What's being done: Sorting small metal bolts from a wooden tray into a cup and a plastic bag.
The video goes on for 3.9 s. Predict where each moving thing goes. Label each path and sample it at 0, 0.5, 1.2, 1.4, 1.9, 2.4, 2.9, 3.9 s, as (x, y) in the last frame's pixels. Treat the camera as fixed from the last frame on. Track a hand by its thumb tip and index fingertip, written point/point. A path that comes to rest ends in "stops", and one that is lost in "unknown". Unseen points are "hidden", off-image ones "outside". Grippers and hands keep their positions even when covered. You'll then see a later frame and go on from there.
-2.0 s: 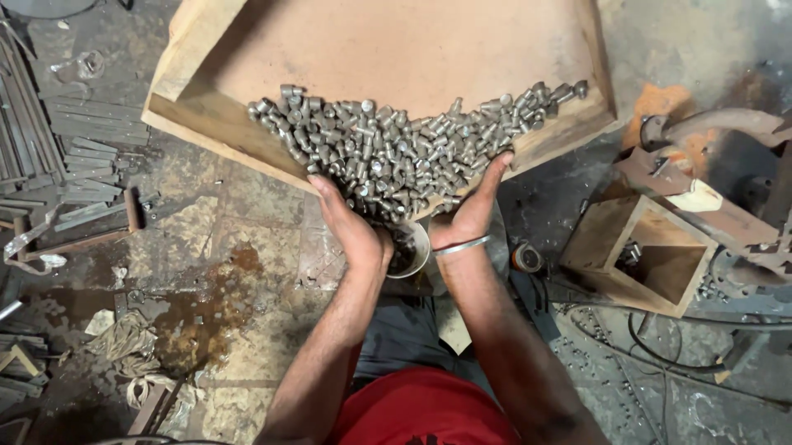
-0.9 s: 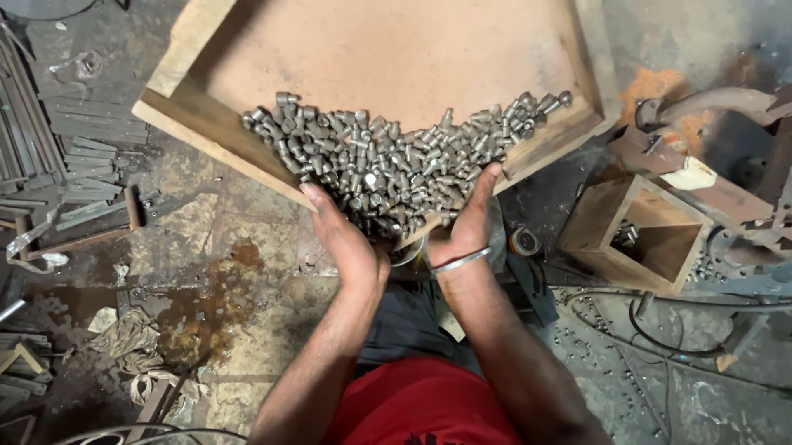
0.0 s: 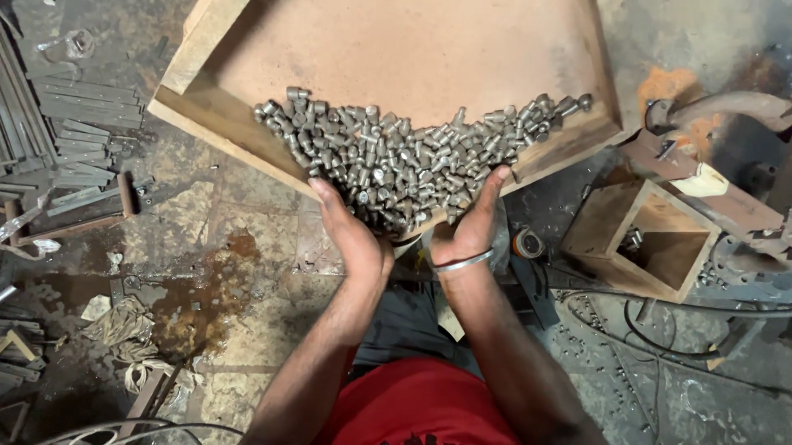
shallow wooden tray: (390, 82) (406, 77) (445, 29) (443, 25) (430, 55) (433, 48) (416, 130) (416, 130)
left hand: (312, 185)/(329, 166) (318, 182)/(330, 159) (365, 86)/(371, 81) (368, 93)/(375, 96) (368, 106)/(371, 136) (383, 31)/(393, 30) (271, 201)/(279, 198) (389, 288)/(376, 295)
right hand: (507, 173)/(473, 151) (514, 176)/(479, 150) (536, 90)/(496, 88) (512, 89)/(477, 86) (478, 108)/(466, 127) (497, 71)/(495, 73) (412, 306)/(415, 295) (429, 302)/(431, 296)

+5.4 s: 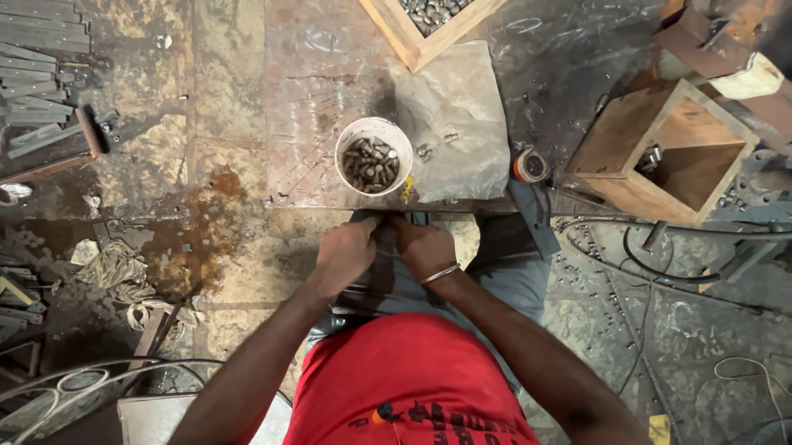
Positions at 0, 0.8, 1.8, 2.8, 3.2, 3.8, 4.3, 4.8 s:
white plastic cup: (374, 157) (374, 157) (374, 157) (374, 157) (374, 157) (369, 164) (490, 144) (546, 82)
left hand: (370, 238)/(377, 222) (363, 231)/(362, 219) (335, 218)/(334, 212) (350, 218)/(314, 173) (362, 217)/(347, 169) (362, 210)/(342, 192) (429, 183)/(408, 165) (357, 10)/outside
right hand: (399, 231)/(393, 221) (442, 187)/(447, 172) (457, 140)/(435, 131) (419, 160)/(417, 154) (400, 187)/(402, 171) (510, 137)/(516, 125) (468, 126)/(473, 95) (553, 70)/(560, 81)

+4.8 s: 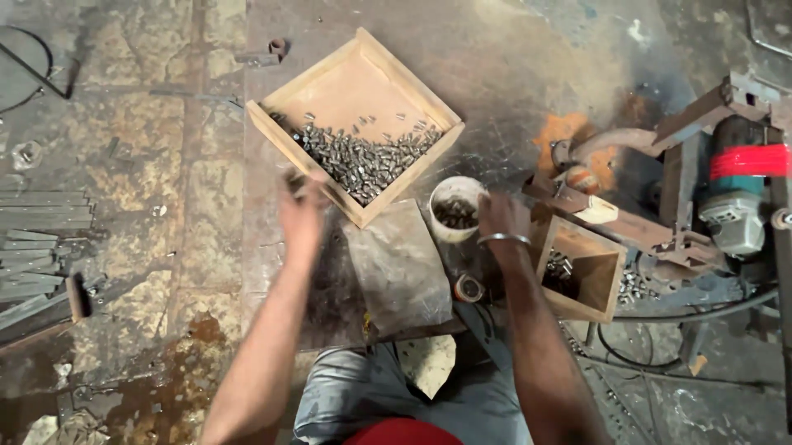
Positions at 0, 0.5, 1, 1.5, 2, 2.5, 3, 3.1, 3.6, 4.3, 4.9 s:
shallow wooden tray: (356, 126) (366, 125) (372, 113) (372, 108) (400, 41) (459, 30) (453, 39) (456, 41) (457, 49) (456, 63) (457, 67)
white plastic cup: (458, 209) (444, 188) (453, 179) stops
left hand: (327, 180)/(303, 174) (327, 154)/(312, 175) (324, 137)/(307, 144) (323, 123)/(309, 131) (338, 76)/(339, 80) (408, 91)/(406, 103) (401, 104)/(405, 102) (405, 106)/(406, 102) (402, 96)/(407, 103) (398, 101)/(404, 104) (393, 111)/(395, 110)
right hand: (476, 196)/(484, 202) (456, 186)/(462, 189) (450, 173)/(449, 189) (425, 142)/(429, 151) (471, 101)/(467, 119) (497, 106)/(486, 96) (512, 110)/(485, 118) (508, 112)/(485, 122) (508, 123)/(490, 115) (521, 135)/(481, 124) (524, 137)/(490, 120)

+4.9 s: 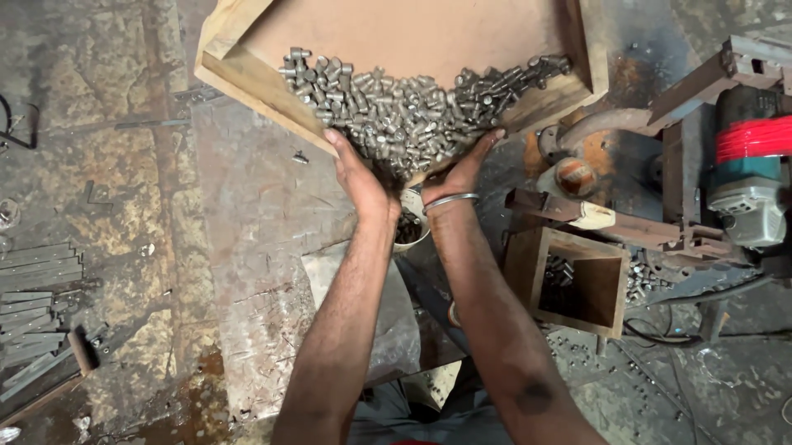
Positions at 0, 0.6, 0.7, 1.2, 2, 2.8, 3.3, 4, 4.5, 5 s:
left hand: (328, 134)/(340, 121) (325, 136)/(341, 123) (324, 137)/(342, 124) (320, 140)/(338, 127) (320, 144)/(335, 130) (323, 149)/(337, 138) (332, 153)/(339, 143) (329, 156)/(338, 145) stops
right hand: (503, 134)/(464, 109) (504, 134)/(454, 107) (505, 133)/(455, 108) (508, 135)/(471, 122) (508, 138)/(469, 125) (505, 131)/(476, 114) (513, 133)/(490, 123) (510, 131)/(497, 125) (513, 134)/(497, 120) (503, 128)/(487, 118)

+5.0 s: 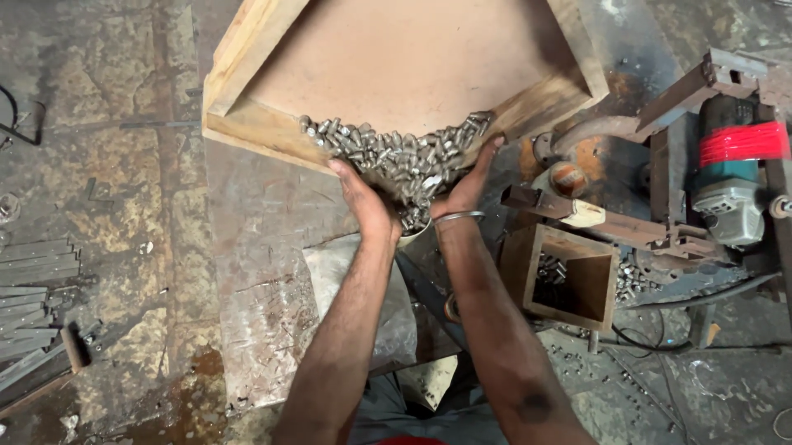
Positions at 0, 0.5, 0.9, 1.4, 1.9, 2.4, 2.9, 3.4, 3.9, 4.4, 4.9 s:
shallow wooden tray: (403, 74) (407, 66) (385, 60) (332, 70) (210, 92) (173, 130) (182, 155) (187, 160) (175, 160) (185, 150) (227, 144)
left hand: (333, 164)/(345, 155) (340, 137)/(346, 132) (346, 110)/(347, 126) (318, 109)/(342, 127) (224, 139)/(263, 142) (180, 173)/(224, 176) (196, 195)/(233, 205) (219, 204)/(254, 224) (213, 197)/(253, 226) (262, 209)/(232, 202) (273, 204)/(245, 197)
right hand: (503, 143)/(487, 135) (498, 131)/(472, 125) (471, 112)/(457, 122) (394, 87)/(436, 79) (427, 202)/(454, 162) (382, 217)/(414, 169) (383, 208)/(390, 176) (394, 188)/(395, 180) (380, 195)/(379, 170) (457, 151)/(453, 130) (399, 184)/(427, 145)

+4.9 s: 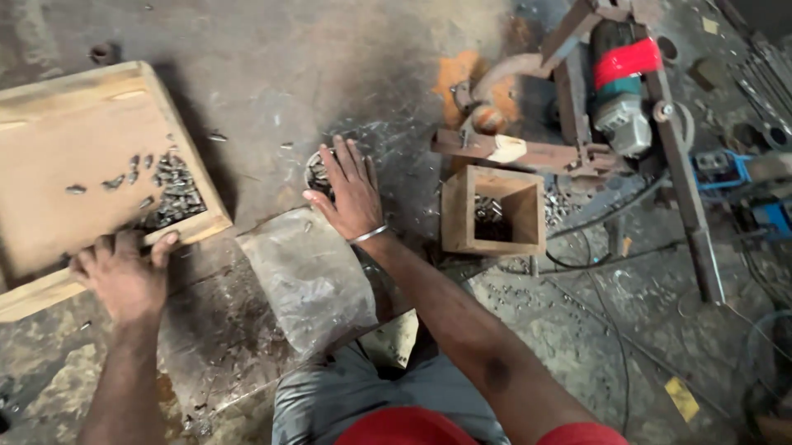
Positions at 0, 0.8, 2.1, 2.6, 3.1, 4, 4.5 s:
shallow wooden tray: (93, 185) (68, 157) stops
left hand: (175, 241)/(138, 240) (174, 261)/(145, 254) (178, 260)/(149, 259) (183, 259)/(152, 259) (185, 255)/(154, 256) (184, 242)/(144, 241) (183, 248)/(145, 244)
right hand: (311, 192)/(330, 148) (449, 180)/(450, 175) (455, 193)/(442, 171) (442, 184)/(439, 172) (421, 168)/(423, 162) (355, 178)/(351, 166) (356, 140)/(355, 131)

